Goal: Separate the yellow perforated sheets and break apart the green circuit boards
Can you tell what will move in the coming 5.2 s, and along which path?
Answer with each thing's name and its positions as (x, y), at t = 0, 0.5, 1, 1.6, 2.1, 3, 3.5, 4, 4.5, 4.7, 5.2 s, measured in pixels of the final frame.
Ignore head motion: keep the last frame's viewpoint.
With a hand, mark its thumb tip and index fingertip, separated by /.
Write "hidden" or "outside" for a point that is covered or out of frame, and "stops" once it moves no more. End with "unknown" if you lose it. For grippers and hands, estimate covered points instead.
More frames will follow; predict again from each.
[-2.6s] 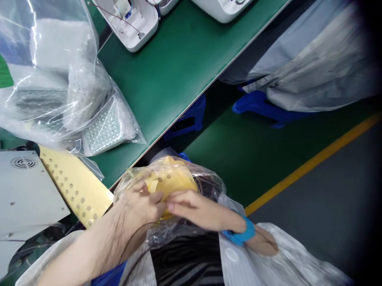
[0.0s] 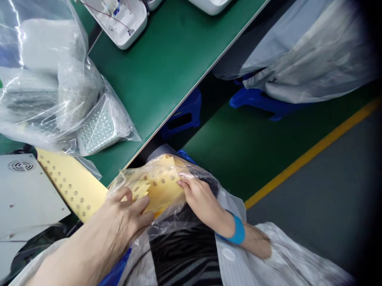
clear plastic bag of yellow sheets: (164, 188) (165, 184) (167, 182) (166, 183) (164, 182) (164, 183) (164, 182) (163, 183) (159, 181) (156, 183) (156, 184)
left hand: (143, 212)/(144, 217) (143, 209)/(151, 212) (145, 205)/(165, 189) (145, 205)/(162, 191) (135, 207)/(159, 187) (139, 209)/(154, 197) (144, 204)/(158, 188) (125, 207)/(139, 206) (111, 212)/(120, 228) (109, 216)/(117, 231) (122, 223)/(132, 230)
right hand: (181, 181)/(174, 179) (177, 185)/(170, 181) (167, 198)/(165, 197) (163, 200)/(162, 205) (166, 193)/(164, 182) (162, 185)/(171, 195) (161, 194)/(166, 203) (156, 198)/(160, 207) (145, 220)/(148, 216) (142, 225)/(145, 224) (148, 227)/(156, 236)

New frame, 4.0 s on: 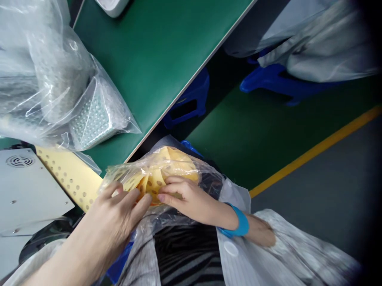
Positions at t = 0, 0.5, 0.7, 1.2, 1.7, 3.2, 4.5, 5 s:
clear plastic bag of yellow sheets: (166, 179) (162, 177) (159, 179) stops
left hand: (125, 207)/(141, 205) (109, 213)/(120, 229) (108, 217)/(117, 232) (122, 225)/(133, 231) (123, 223)/(130, 233) (127, 213)/(130, 230) (128, 227)/(135, 236) (128, 224)/(133, 232)
right hand: (158, 196)/(163, 204) (147, 219)/(151, 214) (145, 224)/(147, 222) (151, 225)/(160, 233) (144, 215)/(149, 214) (167, 175)/(167, 184) (164, 187)/(166, 193) (166, 180)/(166, 184)

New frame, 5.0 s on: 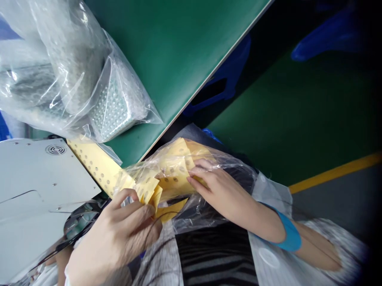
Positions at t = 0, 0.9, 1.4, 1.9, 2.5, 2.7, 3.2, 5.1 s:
clear plastic bag of yellow sheets: (182, 175) (182, 174) (184, 176) (178, 180) (178, 184) (178, 184) (175, 186) (180, 177)
left hand: (152, 226)/(157, 231) (160, 233)/(159, 236) (160, 234)/(159, 235) (157, 230)/(158, 235) (150, 223)/(162, 227) (150, 224)/(163, 227) (149, 224)/(159, 228) (153, 216)/(165, 219)
right hand: (190, 177)/(188, 181) (164, 229)/(161, 235) (173, 193)/(171, 202) (189, 170)/(188, 178) (187, 175)/(187, 178) (190, 177)/(189, 180) (187, 169)/(184, 165) (188, 166)/(193, 161)

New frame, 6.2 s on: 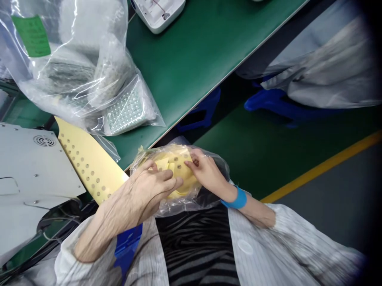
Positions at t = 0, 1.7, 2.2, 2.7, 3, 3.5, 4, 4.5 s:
clear plastic bag of yellow sheets: (176, 173) (157, 200) (164, 196) (115, 248) stops
stack of yellow perforated sheets: hidden (215, 177) (222, 212) hidden (131, 244) (140, 208) (136, 207) (130, 214)
thin bunch of yellow perforated sheets: hidden hidden hidden hidden hidden hidden (113, 147) (138, 187)
left hand: (156, 187)/(171, 192) (78, 228)/(100, 215) (139, 207)/(128, 199) unknown
right hand: (187, 160)/(185, 158) (233, 166)/(223, 151) unknown

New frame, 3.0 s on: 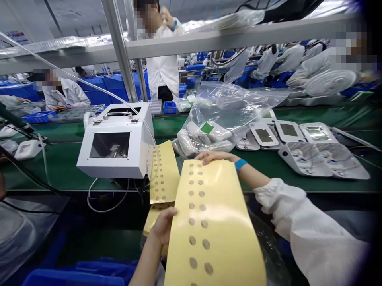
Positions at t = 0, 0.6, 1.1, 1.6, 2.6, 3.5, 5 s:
stack of yellow perforated sheets: (212, 226) (191, 221) (186, 219) (177, 220) (185, 217) (183, 215) (175, 218)
thin bunch of yellow perforated sheets: hidden hidden (219, 175) (204, 206) (227, 197) (273, 206) (200, 216)
left hand: (178, 212)/(194, 210) (178, 215)/(179, 209) (175, 212)/(175, 208) (177, 213)/(175, 207) (176, 213)/(175, 208) (171, 210)/(172, 209) (172, 208)/(176, 207)
right hand: (203, 166)/(195, 164) (201, 201)/(203, 197) (228, 188)/(231, 182) (203, 203)/(204, 200) (218, 208)/(216, 209) (250, 204)/(247, 208) (202, 209)/(202, 201)

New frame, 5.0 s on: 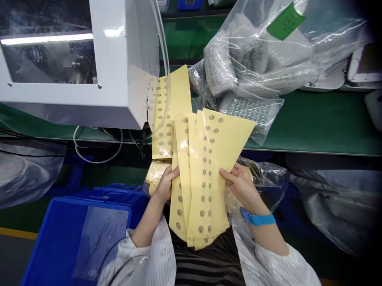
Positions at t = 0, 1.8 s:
stack of yellow perforated sheets: (184, 176) (195, 169)
thin bunch of yellow perforated sheets: (214, 173) (298, 158)
left hand: (181, 167)/(185, 163) (176, 162)/(177, 161)
right hand: (220, 167)/(220, 157) (275, 168)/(282, 157)

